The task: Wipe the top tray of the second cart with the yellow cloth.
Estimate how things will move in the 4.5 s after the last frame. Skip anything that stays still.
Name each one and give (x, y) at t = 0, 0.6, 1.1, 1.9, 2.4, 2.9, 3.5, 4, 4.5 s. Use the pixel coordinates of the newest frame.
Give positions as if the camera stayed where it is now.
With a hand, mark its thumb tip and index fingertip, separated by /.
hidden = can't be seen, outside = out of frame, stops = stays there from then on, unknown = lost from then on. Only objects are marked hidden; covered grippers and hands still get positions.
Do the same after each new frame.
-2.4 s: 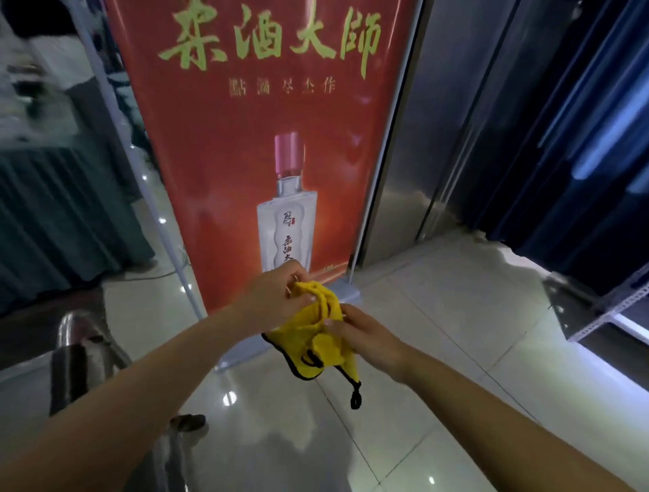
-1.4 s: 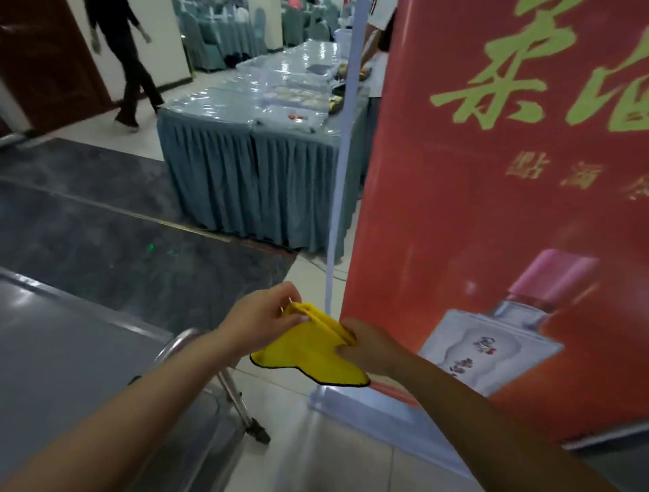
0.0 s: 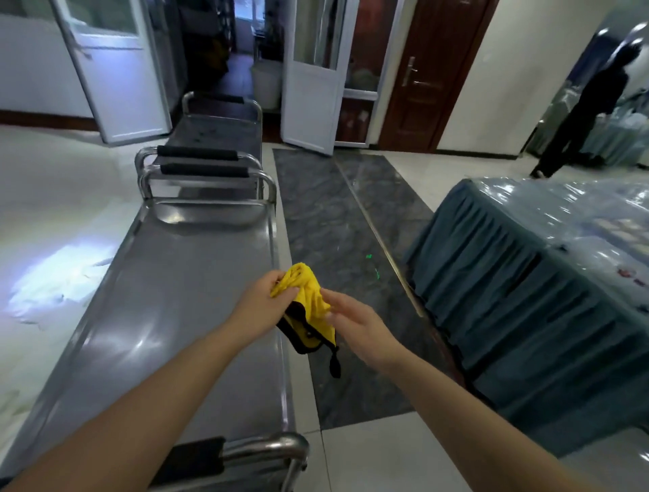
yellow cloth with black trim: (304, 306) (327, 237) (328, 218) (277, 221) (298, 254) (261, 308) (254, 325) (241, 336) (230, 299)
left hand: (296, 288)/(295, 288) (316, 225)/(319, 230) (305, 239)/(292, 236) (277, 250)/(256, 253) (313, 279)/(297, 288) (273, 343)/(253, 351) (264, 349)/(238, 366) (263, 349)/(238, 367) (246, 347)/(229, 361)
right hand: (324, 312)/(318, 288) (345, 253)/(335, 228) (343, 225)/(330, 206) (289, 218)/(270, 212) (303, 245)/(288, 249) (271, 301)/(254, 301) (263, 327)/(250, 327) (251, 342)/(236, 343) (236, 308)/(224, 303)

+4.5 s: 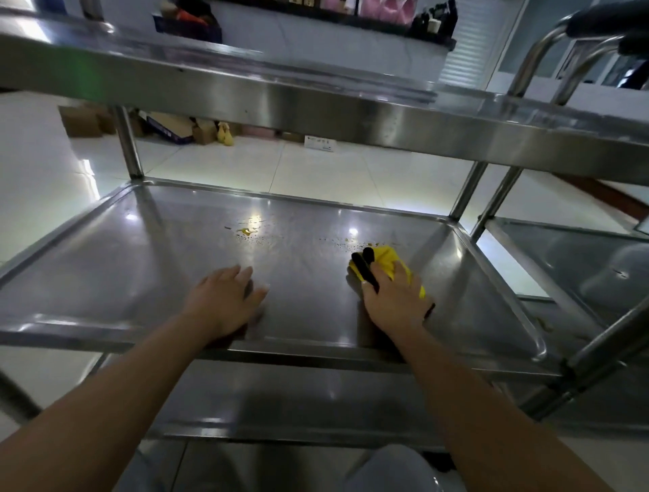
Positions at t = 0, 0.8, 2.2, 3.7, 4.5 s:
yellow cloth with black trim: (383, 271) (421, 241) (315, 237) (258, 220) (166, 243)
left hand: (265, 286)/(250, 271) (273, 292)/(254, 278) (196, 291)/(190, 282) (168, 280)/(167, 298) (93, 278)/(97, 281)
right hand: (367, 283)/(373, 263) (405, 246)/(409, 236) (304, 248)/(308, 234) (257, 234)/(253, 220) (178, 263)/(161, 244)

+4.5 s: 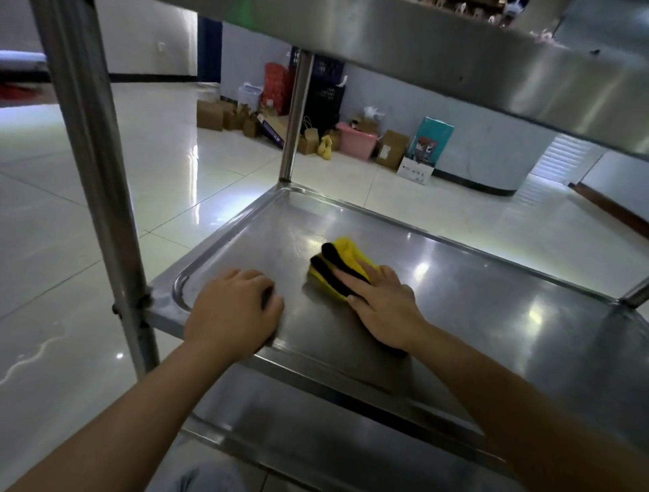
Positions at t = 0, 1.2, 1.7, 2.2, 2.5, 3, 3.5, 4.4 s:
yellow cloth with black trim: (342, 268) (247, 242) (317, 262) (414, 280) (515, 331) (527, 358) outside outside
left hand: (280, 292)/(274, 293) (265, 276)/(236, 235) (284, 281)/(276, 283) (357, 321)/(347, 318) (430, 361)/(400, 333) (511, 388)/(485, 365) (533, 399)/(493, 379) (471, 489)/(484, 455)
right hand: (350, 293)/(335, 267) (272, 270)/(247, 250) (331, 287)/(317, 263) (411, 298)/(411, 275) (525, 357)/(519, 328) (543, 400)/(527, 355) outside/(646, 395) outside

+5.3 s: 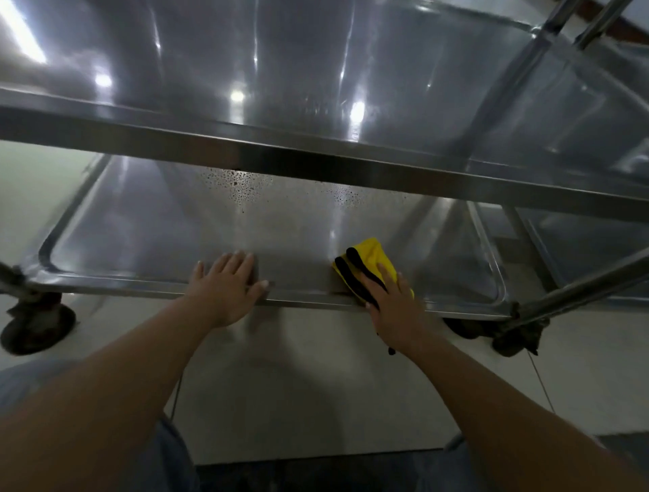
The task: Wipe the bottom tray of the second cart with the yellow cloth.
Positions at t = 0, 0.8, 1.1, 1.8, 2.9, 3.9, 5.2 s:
yellow cloth with black trim: (367, 272) (303, 236) (323, 229) (271, 216) (71, 216) (251, 197) (355, 215)
left hand: (266, 279)/(251, 248) (247, 278)/(239, 248) (191, 270)/(153, 240) (172, 268)/(128, 237) (176, 270)/(118, 243) (175, 271)/(137, 245) (314, 260)/(290, 238)
right hand: (368, 301)/(365, 272) (301, 265)/(301, 243) (320, 252)/(325, 235) (279, 239)/(279, 221) (97, 233)/(72, 224) (256, 215)/(258, 198) (348, 235)/(350, 217)

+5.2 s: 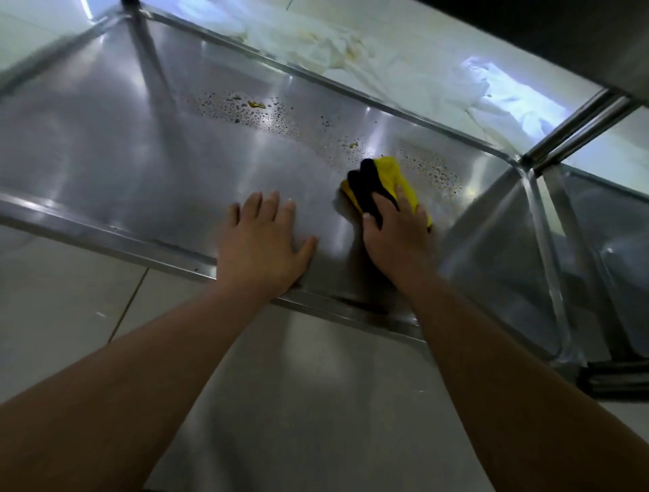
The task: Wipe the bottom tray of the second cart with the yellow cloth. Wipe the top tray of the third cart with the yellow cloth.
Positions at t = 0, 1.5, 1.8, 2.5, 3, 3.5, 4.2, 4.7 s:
yellow cloth with black trim: (381, 190) (534, 261) (430, 235) (320, 245) hidden hidden hidden hidden
left hand: (312, 236)/(287, 202) (380, 268)/(357, 240) (369, 257)/(350, 238) (246, 265)/(243, 240) unknown
right hand: (366, 214)/(373, 193) (514, 274)/(527, 256) (421, 270)/(425, 238) (351, 296)/(327, 238) unknown

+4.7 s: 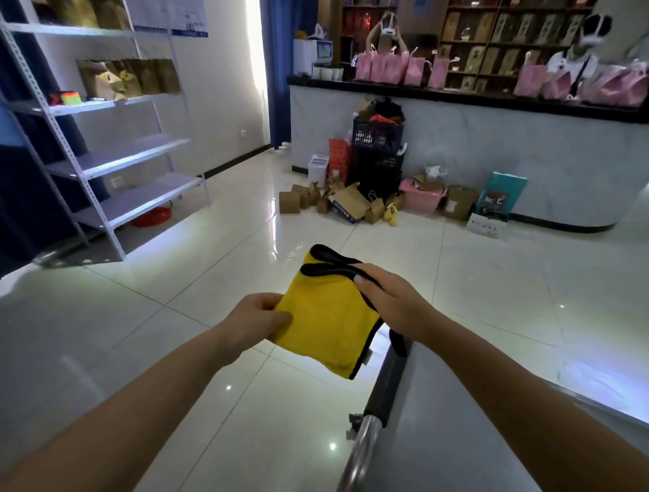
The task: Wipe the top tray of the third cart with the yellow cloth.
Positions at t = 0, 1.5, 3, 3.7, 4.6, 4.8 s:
yellow cloth with black trim: (330, 312) (362, 194) (606, 250) outside outside outside
left hand: (288, 316)/(297, 304) (354, 188)/(357, 189) (618, 242)/outside outside outside outside
right hand: (356, 274)/(340, 268) (374, 191)/(377, 194) (617, 259)/(628, 259) outside (542, 491)/outside (539, 477)/outside

